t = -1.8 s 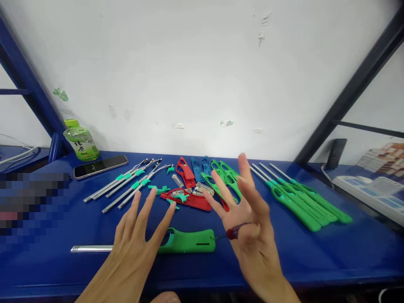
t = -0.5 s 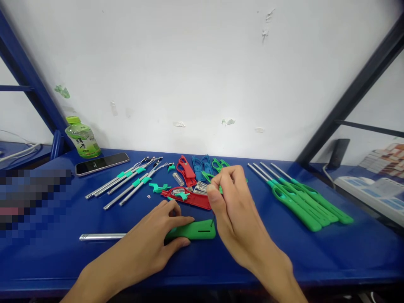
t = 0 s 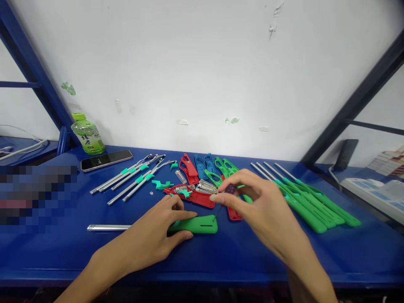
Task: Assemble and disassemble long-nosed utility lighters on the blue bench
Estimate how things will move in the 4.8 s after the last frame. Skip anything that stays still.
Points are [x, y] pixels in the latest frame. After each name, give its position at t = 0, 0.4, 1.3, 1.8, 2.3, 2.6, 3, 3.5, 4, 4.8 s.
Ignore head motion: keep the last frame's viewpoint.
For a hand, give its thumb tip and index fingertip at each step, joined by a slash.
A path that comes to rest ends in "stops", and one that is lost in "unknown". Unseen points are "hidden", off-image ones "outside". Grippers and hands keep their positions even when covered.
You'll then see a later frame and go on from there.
small screwdriver with dark red handle: [229, 192] [225, 190] [229, 199] [233, 200] [229, 200] stops
metal nozzle tube with teal collar and wires: [120, 227] [121, 229] [115, 234] [112, 238] [111, 238] [113, 237] [113, 235] stops
left hand: [192, 232]/[200, 216] [192, 232]/[200, 216] [192, 232]/[202, 218] [192, 236]/[200, 224] [192, 237]/[200, 225] [191, 238]/[200, 225] [192, 238]/[202, 224] [192, 237]/[202, 223] [192, 237]/[202, 224] [193, 238]/[201, 227]
right hand: [210, 195]/[217, 195] [218, 187]/[207, 186] [231, 191]/[219, 194] [234, 193]/[221, 193] [227, 191]/[215, 191] [223, 192]/[217, 193] [225, 192]/[214, 191] [223, 194]/[216, 193] [221, 201]/[217, 202] [219, 203]/[223, 202]

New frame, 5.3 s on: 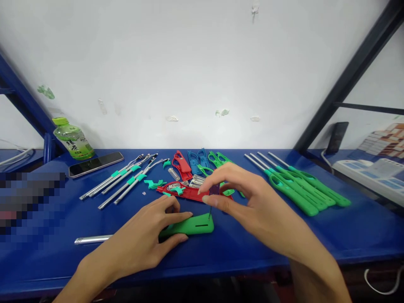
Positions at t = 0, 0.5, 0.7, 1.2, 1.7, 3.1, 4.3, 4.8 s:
green utility lighter body: [189, 225] [188, 225] [189, 225] [189, 227] [185, 226] [178, 227] [208, 226] [193, 225]
small screwdriver with dark red handle: [214, 193] [230, 204] [225, 208] [262, 201] [216, 197] [264, 215] [269, 224] [266, 220]
metal nozzle tube with teal collar and wires: [104, 239] [104, 239] [104, 239] [112, 232] [107, 239] [126, 236] hidden hidden
right hand: [204, 196]/[198, 194] [210, 210]/[207, 207] [215, 216]/[209, 218] [216, 214]/[210, 221] [198, 203]/[198, 210] [201, 245]/[198, 220] [209, 236]/[206, 223] [207, 224]/[193, 216]

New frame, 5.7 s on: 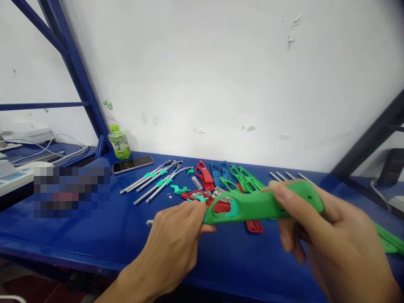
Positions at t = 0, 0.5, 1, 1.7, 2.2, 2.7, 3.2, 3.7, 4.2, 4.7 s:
green utility lighter body: [256, 206] [265, 241] [266, 236] [263, 227] [264, 219] [344, 235] [279, 214] [230, 240] stops
small screwdriver with dark red handle: hidden hidden hidden hidden hidden [295, 213] [320, 225] [285, 252] [268, 250] [267, 250]
metal nozzle tube with teal collar and wires: [150, 223] hidden hidden hidden hidden outside [203, 236] [177, 224] [185, 226] [155, 219]
left hand: [201, 217]/[201, 237] [221, 274]/[197, 285] [223, 270]/[216, 286] [255, 278]/outside [253, 280]/[239, 279] outside [218, 242]/[216, 243] [182, 227]/[186, 232] [184, 234]/[199, 224] [182, 236]/[209, 248]
right hand: [269, 188]/[271, 215] [288, 222]/[268, 227] [276, 203]/[268, 221] [247, 193]/[247, 201] [252, 185]/[254, 212] [337, 177]/[332, 214] [282, 217]/[261, 208] [255, 257]/[247, 245] [256, 272]/[245, 245] [247, 265]/[245, 247]

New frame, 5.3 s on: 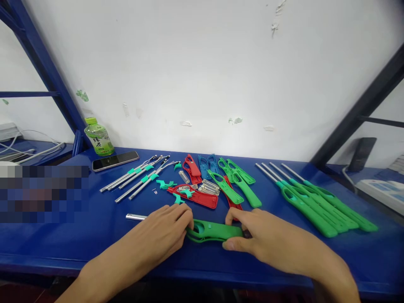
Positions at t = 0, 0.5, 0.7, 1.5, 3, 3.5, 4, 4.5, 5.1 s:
green utility lighter body: [211, 232] [208, 231] [207, 240] [209, 240] [204, 240] [206, 240] [207, 237] stops
small screwdriver with dark red handle: [247, 234] [243, 231] [244, 232] [293, 210] [230, 232] [227, 240] [234, 242] [283, 238] [284, 241]
green lighter cover half: hidden hidden [210, 224] [261, 200] [265, 205] stops
teal lighter trigger: hidden hidden [193, 237] [192, 234] [158, 197] stops
clear fuel tank: hidden hidden hidden [220, 236] [215, 235] [214, 234] [212, 225] stops
metal nozzle tube with teal collar and wires: [139, 218] [134, 217] [128, 221] [127, 220] [148, 222] [140, 220] [139, 228] stops
left hand: [178, 232]/[189, 236] [176, 223]/[182, 234] [178, 221]/[188, 226] [183, 226]/[186, 232] [152, 189]/[149, 196] [196, 225]/[203, 230] [196, 226]/[204, 231] [198, 223]/[201, 230] [196, 221]/[200, 228]
right hand: [226, 244]/[229, 235] [220, 238]/[222, 233] [220, 237]/[221, 228] [263, 204]/[272, 202] [221, 242]/[215, 236] [224, 237]/[214, 236] [227, 226]/[210, 220] [232, 221]/[212, 216] [234, 223]/[216, 215]

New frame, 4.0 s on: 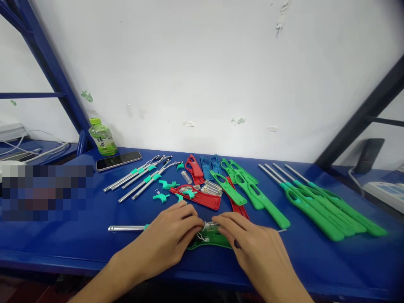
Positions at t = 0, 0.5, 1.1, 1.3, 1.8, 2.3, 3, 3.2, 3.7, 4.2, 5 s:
green utility lighter body: [210, 239] [210, 238] [210, 238] [206, 230] [211, 240] [211, 238] [206, 237] stops
small screwdriver with dark red handle: [237, 244] [288, 242] [290, 244] [260, 238] [245, 253] [248, 250] [247, 240] [248, 248] [242, 256] stops
clear fuel tank: [215, 226] [215, 225] [216, 225] [233, 214] [215, 226] [218, 223] [224, 217] stops
metal nozzle tube with teal collar and wires: [142, 228] [143, 228] [143, 229] [137, 231] [142, 231] [135, 232] [146, 231] [146, 231] [151, 226] [167, 218] [143, 215]
left hand: [199, 227]/[207, 232] [201, 224]/[203, 231] [199, 222]/[203, 229] [196, 220]/[200, 227] [206, 228]/[206, 230] [198, 218]/[200, 223] [153, 184]/[151, 188] [156, 186]/[156, 190] [166, 226]/[165, 231] [179, 221]/[183, 220] [172, 208]/[166, 219]
right hand: [230, 228]/[213, 221] [236, 223]/[215, 218] [238, 225]/[219, 217] [246, 220]/[231, 210] [241, 230]/[218, 224] [234, 226]/[221, 219] [231, 222]/[227, 223] [226, 231]/[222, 226] [220, 244]/[216, 227] [220, 245]/[215, 229] [220, 244]/[214, 230]

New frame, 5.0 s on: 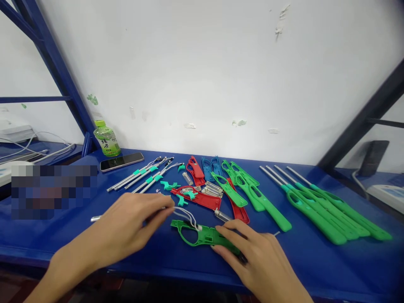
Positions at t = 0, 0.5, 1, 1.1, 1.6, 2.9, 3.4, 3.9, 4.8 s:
green utility lighter body: [207, 237] [205, 236] [206, 235] [207, 234] [233, 208] [245, 196] stops
small screwdriver with dark red handle: [243, 258] [241, 258] [241, 257] [241, 257] [267, 235] hidden hidden hidden [281, 231]
metal nozzle tube with teal collar and wires: [145, 214] [127, 160] [137, 160] [139, 160] [139, 161] [122, 172] stops
green long-nosed utility lighter: [314, 216] [314, 216] [314, 216] [314, 216] [314, 216] hidden [213, 268] [198, 243] [202, 247]
left hand: [172, 208]/[167, 218] [132, 158]/[130, 164] [139, 168]/[136, 162] [139, 168]/[136, 163] [142, 168]/[138, 165] [126, 142]/[128, 143] [189, 277]/[216, 239] [178, 244]/[200, 228] [190, 258]/[206, 231]
right hand: [219, 244]/[214, 231] [218, 245]/[213, 230] [220, 246]/[214, 228] [219, 247]/[214, 227] [241, 216]/[240, 207] unknown

